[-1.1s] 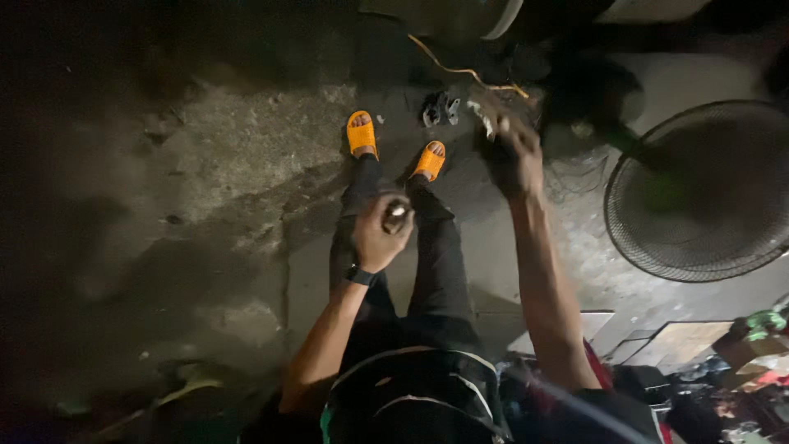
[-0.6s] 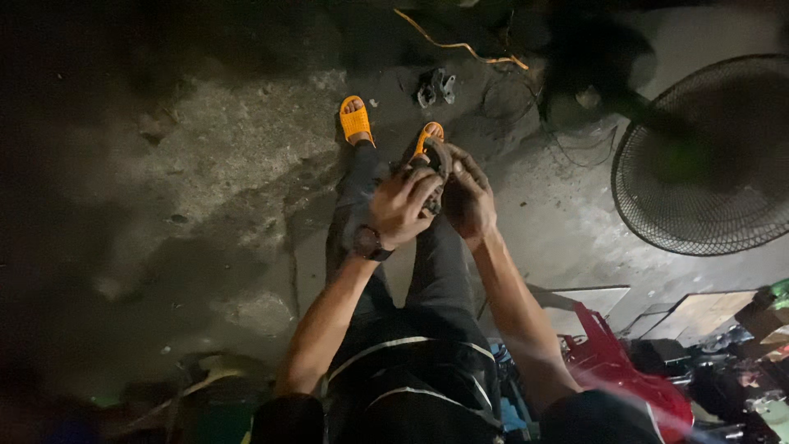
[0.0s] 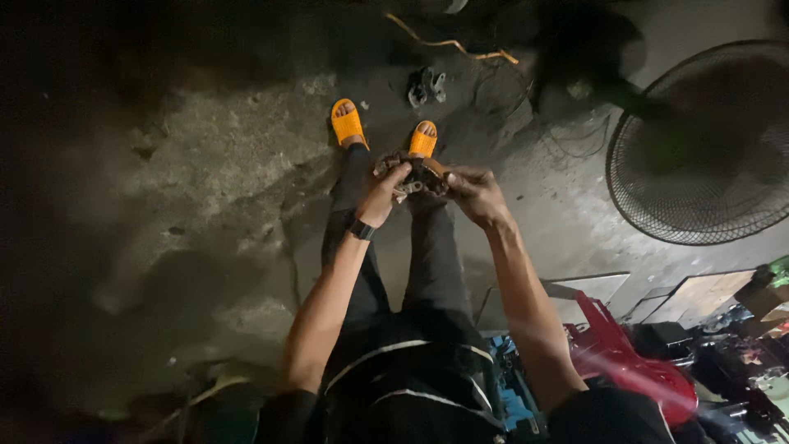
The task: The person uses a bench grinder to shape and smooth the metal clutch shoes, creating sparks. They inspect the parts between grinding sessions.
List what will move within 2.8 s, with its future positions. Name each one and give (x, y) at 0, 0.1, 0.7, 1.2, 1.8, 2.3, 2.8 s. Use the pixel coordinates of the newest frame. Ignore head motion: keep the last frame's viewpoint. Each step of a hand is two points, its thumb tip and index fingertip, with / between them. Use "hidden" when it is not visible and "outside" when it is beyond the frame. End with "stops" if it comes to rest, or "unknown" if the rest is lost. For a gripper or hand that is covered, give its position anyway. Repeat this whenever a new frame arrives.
bunch of metal clutch shoes: (397, 176) (398, 170) (354, 200) (342, 202) (353, 204) (359, 210) (392, 215)
curved metal clutch shoe: (433, 174) (436, 173) (477, 0) (484, 3) (481, 58) (458, 105) (450, 218)
left hand: (414, 166)/(397, 155) (412, 164)/(400, 156) (364, 196)/(369, 188) (353, 199)/(357, 192) (366, 199)/(352, 197) (376, 204)/(363, 204) (397, 209)/(395, 207)
right hand: (437, 177)/(430, 177) (440, 172)/(435, 167) outside outside/(471, 10) (496, 55)/(477, 63) (456, 114)/(455, 107) (448, 215)/(451, 207)

